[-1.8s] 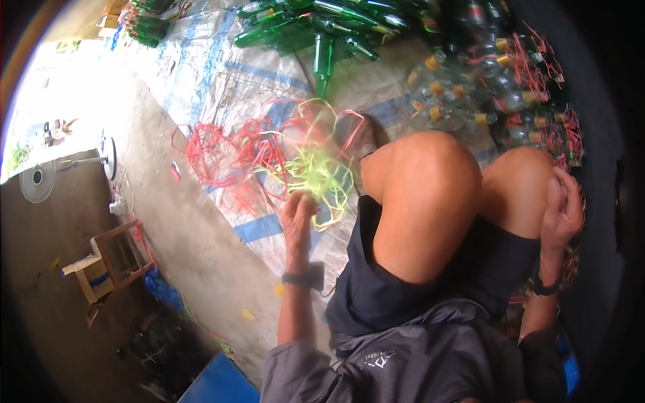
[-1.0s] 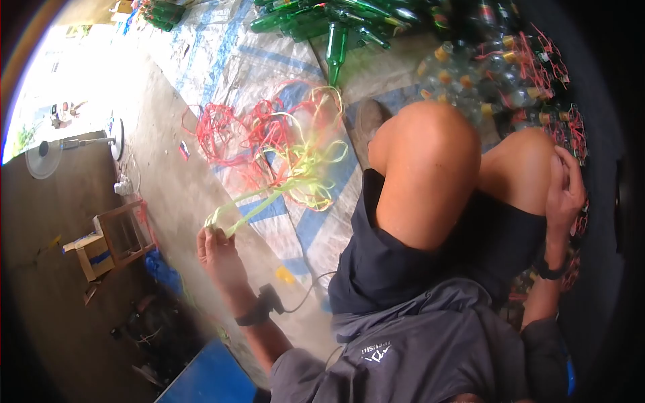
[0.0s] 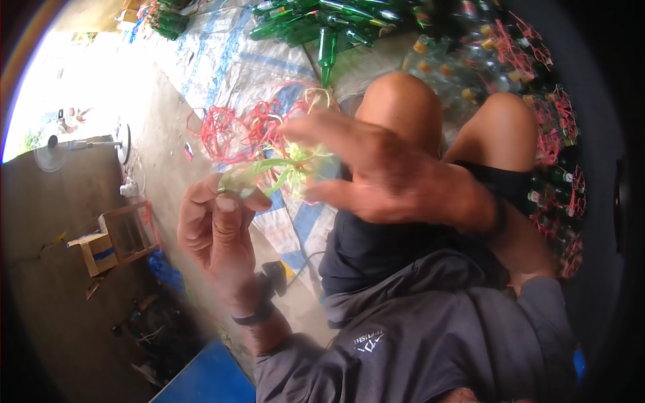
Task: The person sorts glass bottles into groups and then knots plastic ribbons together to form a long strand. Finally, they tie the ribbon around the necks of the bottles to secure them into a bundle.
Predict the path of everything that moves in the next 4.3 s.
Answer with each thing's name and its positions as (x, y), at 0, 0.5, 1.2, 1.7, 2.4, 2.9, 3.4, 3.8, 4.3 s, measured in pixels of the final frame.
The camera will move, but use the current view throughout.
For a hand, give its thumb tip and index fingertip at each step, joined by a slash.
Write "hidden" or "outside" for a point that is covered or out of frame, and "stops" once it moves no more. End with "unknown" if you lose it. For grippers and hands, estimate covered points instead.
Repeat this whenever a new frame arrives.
light green plastic ribbon: (282, 169) (294, 167) (271, 159) (270, 169) (255, 156) (223, 178) (226, 169) (229, 161) (292, 180)
short pink plastic ribbon: (307, 161) hidden hidden (360, 177) (354, 157) (309, 140) (322, 121) (326, 123) (312, 145)
left hand: (218, 194)/(226, 174) (197, 170)/(206, 165) (153, 192)/(157, 187) (151, 199)/(152, 194) (153, 215)/(149, 209) (130, 234)/(137, 233) (144, 239)/(147, 217) (156, 218)/(155, 211) (263, 167)/(255, 141)
right hand: (316, 176)/(293, 127) (307, 121)/(297, 127) (322, 137)/(307, 141) (329, 165)/(311, 155) (320, 123)/(315, 130) (316, 108)/(312, 117) (332, 70)/(315, 93) (327, 95)/(313, 95) (310, 126)/(297, 122)

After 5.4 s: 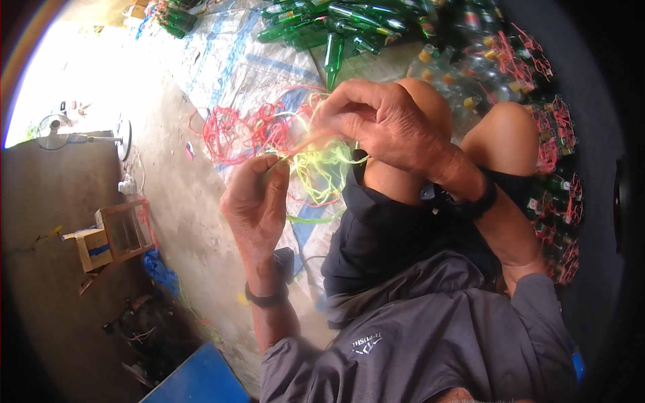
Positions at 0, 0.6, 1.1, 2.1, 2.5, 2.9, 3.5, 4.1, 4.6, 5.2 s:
light green plastic ribbon: (316, 169) (313, 181) (315, 179) (315, 180) (315, 179) (312, 168) (314, 164) (324, 158) (323, 150) (319, 159)
short pink plastic ribbon: (310, 141) (318, 176) (306, 153) hidden hidden hidden (299, 152) (307, 201) (312, 190) (329, 125)
left hand: (281, 165)/(276, 157) (294, 162)/(289, 147) (289, 162)/(285, 147) (301, 151)/(298, 135) (297, 148)/(294, 136) (292, 164)/(295, 165) (284, 162)/(298, 161) (287, 164)/(308, 180) (291, 176)/(297, 165) (290, 186)/(292, 172)
right hand: (334, 118)/(325, 114) (325, 153)/(320, 143) (320, 143)/(320, 131) (321, 152)/(321, 145) (325, 149)/(322, 144) (327, 141)/(330, 136) (336, 133)/(331, 128) (344, 116)/(330, 104) (353, 106)/(341, 97) (351, 107)/(352, 98)

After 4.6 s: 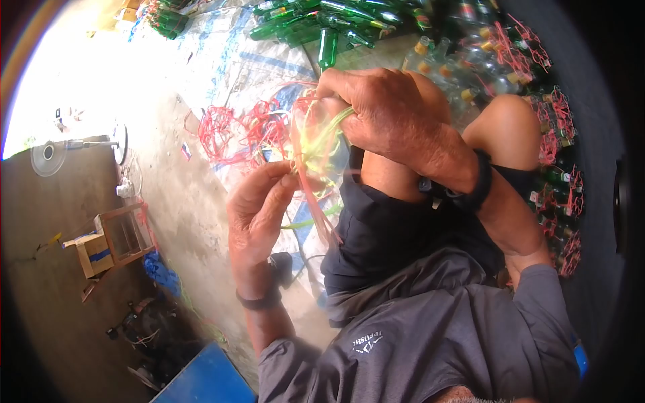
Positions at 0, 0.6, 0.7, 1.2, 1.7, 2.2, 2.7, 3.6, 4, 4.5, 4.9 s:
light green plastic ribbon: (317, 149) (313, 158) (313, 156) (293, 112) (267, 87) (298, 60) (360, 63) (463, 137) (431, 149) (453, 136) (444, 137)
short pink plastic ribbon: (307, 191) (323, 122) (319, 120) hidden hidden hidden hidden hidden hidden hidden hidden
left hand: (286, 177)/(291, 166) (284, 189)/(286, 173) (277, 185)/(282, 166) (234, 184)/(237, 170) (176, 221)/(172, 212) (165, 219)/(169, 220) (183, 217)/(183, 212) (435, 93)/(435, 92) (409, 112)/(408, 107) (357, 134)/(360, 124) (374, 156)/(377, 128)
right hand: (347, 102)/(335, 93) (346, 103)/(347, 94) (341, 99)/(339, 86) (347, 39)/(335, 33) outside/(371, 2) outside (447, 18)/(441, 25) (450, 104)/(433, 114) (429, 139)/(416, 125) (465, 118)/(456, 123) (466, 121)/(455, 128)

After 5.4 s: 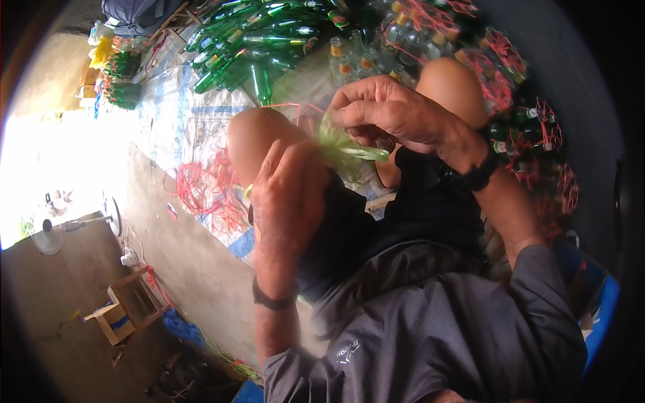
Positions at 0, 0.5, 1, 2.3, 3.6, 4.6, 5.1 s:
light green plastic ribbon: (341, 147) (322, 146) (326, 146) (337, 163) (323, 147) (370, 101) (361, 107)
left hand: (316, 161)/(318, 147) (304, 157)/(317, 164) (309, 155)/(322, 161) (319, 168)/(323, 171) (308, 163)/(310, 168) (273, 179)/(275, 177) (313, 177)/(298, 155)
right hand: (335, 112)/(329, 122) (358, 150)/(351, 131) (337, 161)/(328, 152) (352, 154)/(342, 157) (359, 138)/(359, 154) (411, 79)/(417, 95) (403, 121)/(393, 129)

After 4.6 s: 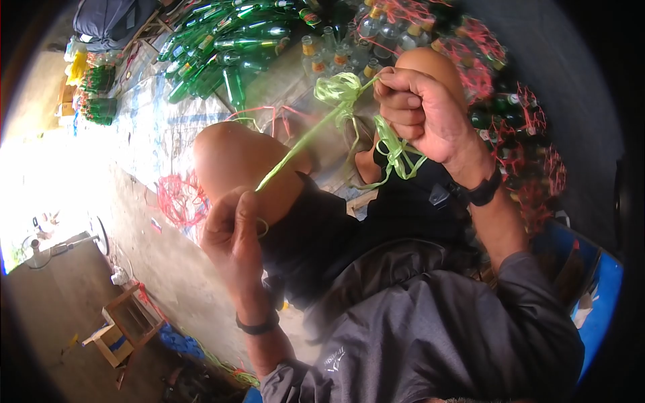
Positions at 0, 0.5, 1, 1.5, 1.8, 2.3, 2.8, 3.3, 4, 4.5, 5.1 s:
light green plastic ribbon: (343, 101) (332, 109) (317, 135) (332, 154) (324, 177) (379, 206) (388, 198) (383, 185) (368, 138) (397, 121) (393, 145)
left hand: (246, 192)/(249, 189) (286, 188)/(267, 167) (334, 177)/(315, 143) (331, 175)/(332, 163) (307, 178)/(311, 165) (302, 192)/(306, 181) (304, 215)/(313, 204) (303, 214)/(307, 200) (273, 202)/(271, 192) (195, 207)/(191, 198) (136, 226)/(137, 224)
right hand: (386, 73)/(393, 90) (379, 120)/(369, 129) (363, 151)/(356, 152) (362, 168)/(363, 171) (380, 191)/(389, 194) (470, 229)/(463, 221) (488, 180)/(477, 178) (520, 128)/(501, 136) (530, 90)/(509, 92) (542, 68)/(523, 63) (555, 59)/(545, 54)

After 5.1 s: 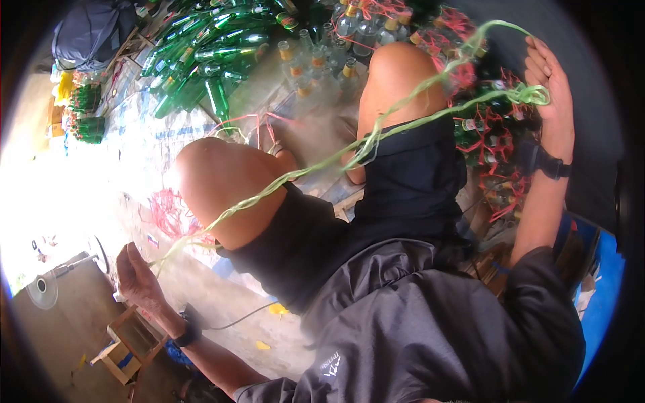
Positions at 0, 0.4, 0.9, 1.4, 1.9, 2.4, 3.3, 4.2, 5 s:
light green plastic ribbon: (363, 146) (404, 146) (417, 130) (379, 165) (385, 176) (390, 168) (387, 181) (389, 166) (370, 188)
left hand: (129, 244)/(130, 242) (137, 253)/(135, 255) (152, 283)/(152, 288) (158, 301)/(159, 306) (158, 310)/(159, 315) (166, 258)/(159, 246) (363, 189)/(361, 188) (345, 182)/(345, 171) (347, 186)/(341, 172)
right hand: (535, 40)/(524, 35) (530, 41)/(521, 39) (534, 35)/(525, 33) (539, 41)/(531, 39) (547, 50)/(540, 46) (529, 51)/(521, 47) (418, 184)/(426, 177) (441, 144)/(446, 147) (406, 177)/(398, 158)

